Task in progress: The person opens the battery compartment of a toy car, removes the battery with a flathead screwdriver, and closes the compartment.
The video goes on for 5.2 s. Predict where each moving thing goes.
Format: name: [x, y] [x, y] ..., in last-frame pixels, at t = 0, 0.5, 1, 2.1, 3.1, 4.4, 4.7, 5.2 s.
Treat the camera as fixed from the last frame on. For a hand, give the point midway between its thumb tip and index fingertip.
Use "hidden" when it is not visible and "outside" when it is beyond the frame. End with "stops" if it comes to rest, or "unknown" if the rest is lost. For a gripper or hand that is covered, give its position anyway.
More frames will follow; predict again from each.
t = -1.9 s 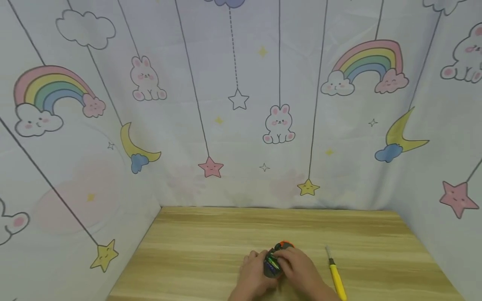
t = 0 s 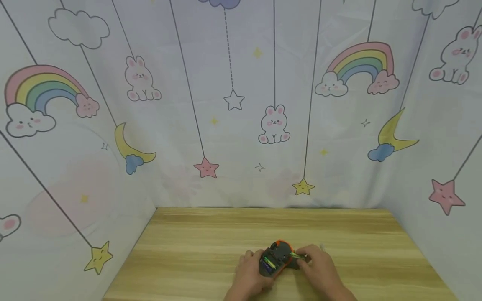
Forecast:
green battery: [299, 257] [305, 259] [308, 261] [310, 262] stops
right hand: [291, 256] [298, 260] [302, 261] [304, 261] [298, 256] [268, 262] stops

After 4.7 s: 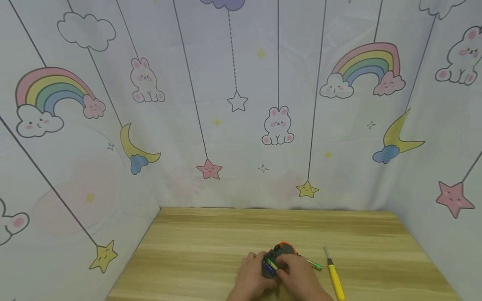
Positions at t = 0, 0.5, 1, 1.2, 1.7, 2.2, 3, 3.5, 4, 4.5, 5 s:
green battery: [273, 264] [272, 264] [273, 263] [273, 263] [274, 262] [276, 262] [283, 263] [288, 261] [300, 257] [305, 262] [309, 269]
right hand: [270, 266] [270, 265] [271, 263] [270, 261] [271, 258] [269, 260] [278, 264] [281, 259] [291, 255] [296, 260] [302, 268]

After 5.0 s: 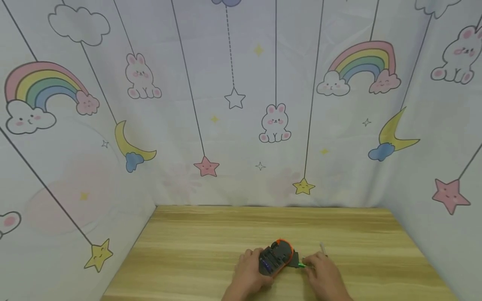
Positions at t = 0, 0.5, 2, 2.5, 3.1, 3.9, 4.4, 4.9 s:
green battery: [305, 266] [305, 268] [306, 269] [306, 270] [306, 270] [309, 272] stops
right hand: [298, 265] [299, 268] [302, 267] [301, 266] [300, 264] [280, 261] [269, 266] [264, 268]

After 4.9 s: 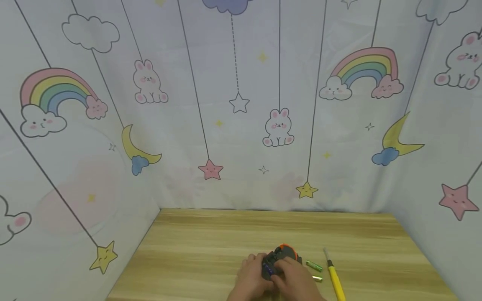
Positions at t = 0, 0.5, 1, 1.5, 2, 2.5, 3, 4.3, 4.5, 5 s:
dark blue battery: [270, 270] [269, 269] [269, 268] [271, 267] [273, 265] [277, 265] [287, 268] [305, 277] [307, 281] [312, 283]
right hand: [268, 271] [265, 272] [263, 270] [266, 267] [269, 263] [274, 263] [284, 267] [300, 277] [302, 280] [307, 283]

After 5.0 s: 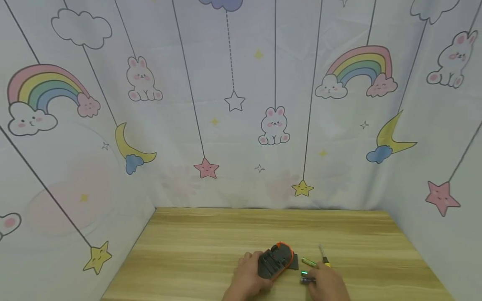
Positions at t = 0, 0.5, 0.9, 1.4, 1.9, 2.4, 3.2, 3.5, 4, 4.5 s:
right hand: [302, 280] [302, 280] [302, 279] [296, 270] [280, 263] [274, 262] [271, 264] [272, 264] [272, 263] [267, 263]

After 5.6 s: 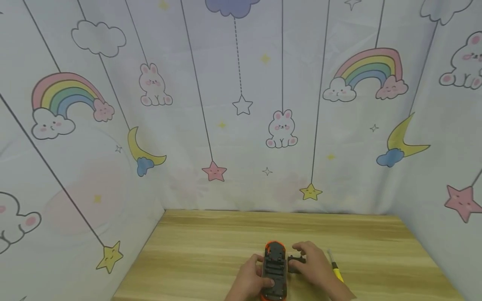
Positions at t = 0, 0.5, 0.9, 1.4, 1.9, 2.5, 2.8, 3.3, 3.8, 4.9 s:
black battery cover: [297, 264] [296, 263] [295, 262] [295, 261] [296, 261] [300, 260] [301, 257] [296, 258] [291, 258] [274, 268]
right hand: [286, 253] [286, 256] [286, 259] [286, 256] [288, 254] [292, 251] [293, 249] [288, 249] [282, 249] [267, 257]

